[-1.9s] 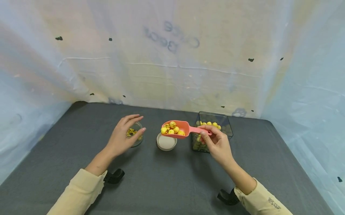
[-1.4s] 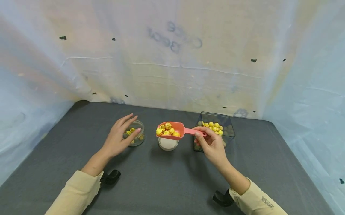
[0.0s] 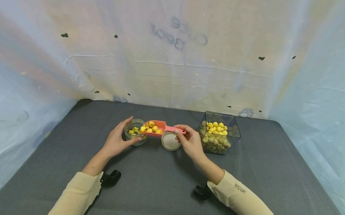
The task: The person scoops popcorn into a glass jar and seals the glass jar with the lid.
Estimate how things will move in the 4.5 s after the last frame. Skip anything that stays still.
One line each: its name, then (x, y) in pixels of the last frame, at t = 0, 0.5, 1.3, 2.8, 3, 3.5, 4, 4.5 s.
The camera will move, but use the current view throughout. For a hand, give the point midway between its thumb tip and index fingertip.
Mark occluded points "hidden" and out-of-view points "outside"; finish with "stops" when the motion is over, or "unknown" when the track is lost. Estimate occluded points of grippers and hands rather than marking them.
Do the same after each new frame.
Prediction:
pink plastic scoop: (161, 128) (157, 126) (156, 124) (154, 122) (155, 123) (154, 127) (160, 124) (171, 120)
left hand: (134, 128) (134, 128) (134, 128) (134, 128) (134, 128) (134, 128) (137, 126) (151, 122)
right hand: (172, 130) (167, 127) (165, 123) (163, 120) (164, 125) (164, 132) (171, 130) (183, 129)

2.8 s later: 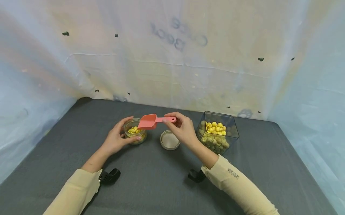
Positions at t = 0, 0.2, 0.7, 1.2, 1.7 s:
pink plastic scoop: (154, 121) (154, 122) (153, 126) (159, 123) (170, 119)
left hand: (133, 127) (133, 127) (133, 127) (136, 125) (150, 121)
right hand: (162, 120) (163, 124) (163, 132) (170, 130) (182, 128)

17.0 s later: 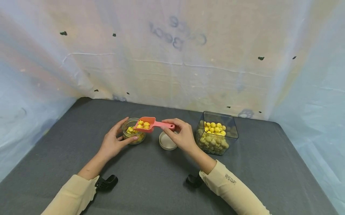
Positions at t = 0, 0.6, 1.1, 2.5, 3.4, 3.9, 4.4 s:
pink plastic scoop: (151, 124) (153, 123) (151, 121) (153, 127) (155, 124) (159, 122) (166, 121)
left hand: (129, 128) (130, 128) (129, 128) (129, 128) (130, 128) (129, 125) (131, 120)
right hand: (160, 126) (161, 123) (157, 120) (164, 134) (164, 134) (168, 133) (177, 133)

